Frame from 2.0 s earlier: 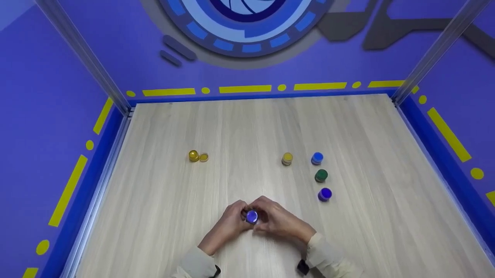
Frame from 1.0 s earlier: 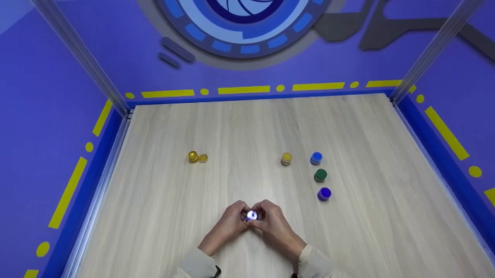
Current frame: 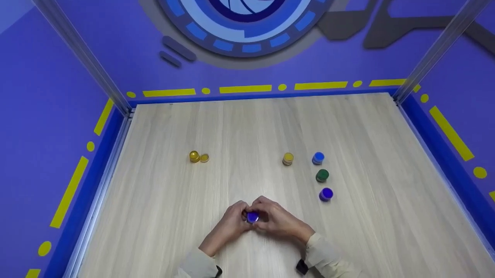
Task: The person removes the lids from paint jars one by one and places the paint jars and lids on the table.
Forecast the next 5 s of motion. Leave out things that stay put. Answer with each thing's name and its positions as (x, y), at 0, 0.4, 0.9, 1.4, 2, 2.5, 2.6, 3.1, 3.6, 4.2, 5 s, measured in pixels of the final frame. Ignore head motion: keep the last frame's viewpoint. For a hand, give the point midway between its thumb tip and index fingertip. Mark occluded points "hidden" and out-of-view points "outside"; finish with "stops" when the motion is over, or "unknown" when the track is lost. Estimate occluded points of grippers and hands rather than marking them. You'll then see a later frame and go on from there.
dark blue jar lid: (253, 216) (252, 216) (253, 216) (253, 216) (253, 217) (252, 216) (252, 216) (253, 217) (252, 216) (252, 215) (266, 203)
right hand: (253, 221) (259, 217) (254, 221) (254, 221) (253, 220) (258, 215) (259, 216) (253, 221) (252, 220) (253, 218) (267, 206)

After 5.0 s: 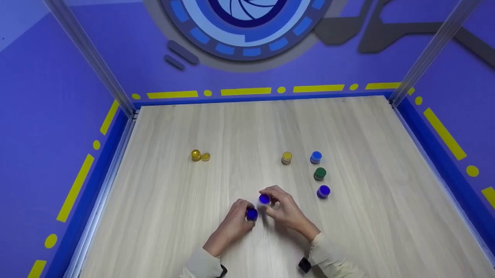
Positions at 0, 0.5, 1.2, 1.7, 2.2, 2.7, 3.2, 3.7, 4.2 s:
dark blue paint jar: (251, 215) (251, 213) (244, 211) (237, 207) (223, 200) (214, 193) (207, 187) (195, 178) (194, 175)
dark blue jar lid: (265, 199) (274, 197) (279, 196) (280, 193) (279, 191) (278, 191) (279, 190) (280, 188) (278, 179)
left hand: (256, 217) (257, 217) (250, 214) (243, 210) (228, 202) (219, 195) (212, 190) (201, 181) (199, 179)
right hand: (266, 202) (275, 200) (280, 199) (281, 196) (281, 195) (279, 196) (280, 193) (280, 191) (277, 181)

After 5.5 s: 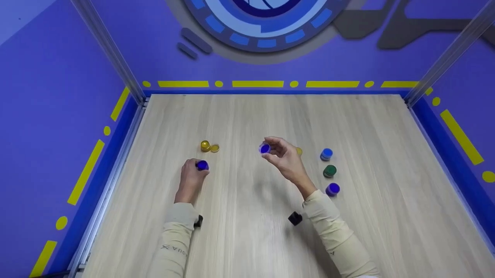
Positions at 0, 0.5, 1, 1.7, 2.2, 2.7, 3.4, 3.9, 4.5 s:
dark blue jar lid: (265, 149) (262, 146) (253, 147) (231, 154) (224, 160) (218, 165) (214, 167) stops
right hand: (267, 151) (263, 150) (254, 151) (233, 158) (226, 163) (221, 168) (216, 171) (217, 168) (250, 165)

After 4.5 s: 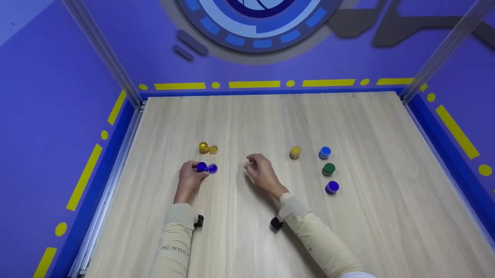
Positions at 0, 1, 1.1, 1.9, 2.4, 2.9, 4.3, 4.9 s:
yellow paint jar with lid: (295, 152) (295, 152) (295, 152) (295, 152) (295, 152) (293, 154) (277, 181) (271, 193)
left hand: (206, 173) (206, 172) (206, 172) (206, 172) (206, 172) (206, 172) (206, 181) (247, 197)
right hand: (249, 165) (306, 161) (306, 160) (301, 159) (296, 157) (293, 158) (277, 185) (270, 198)

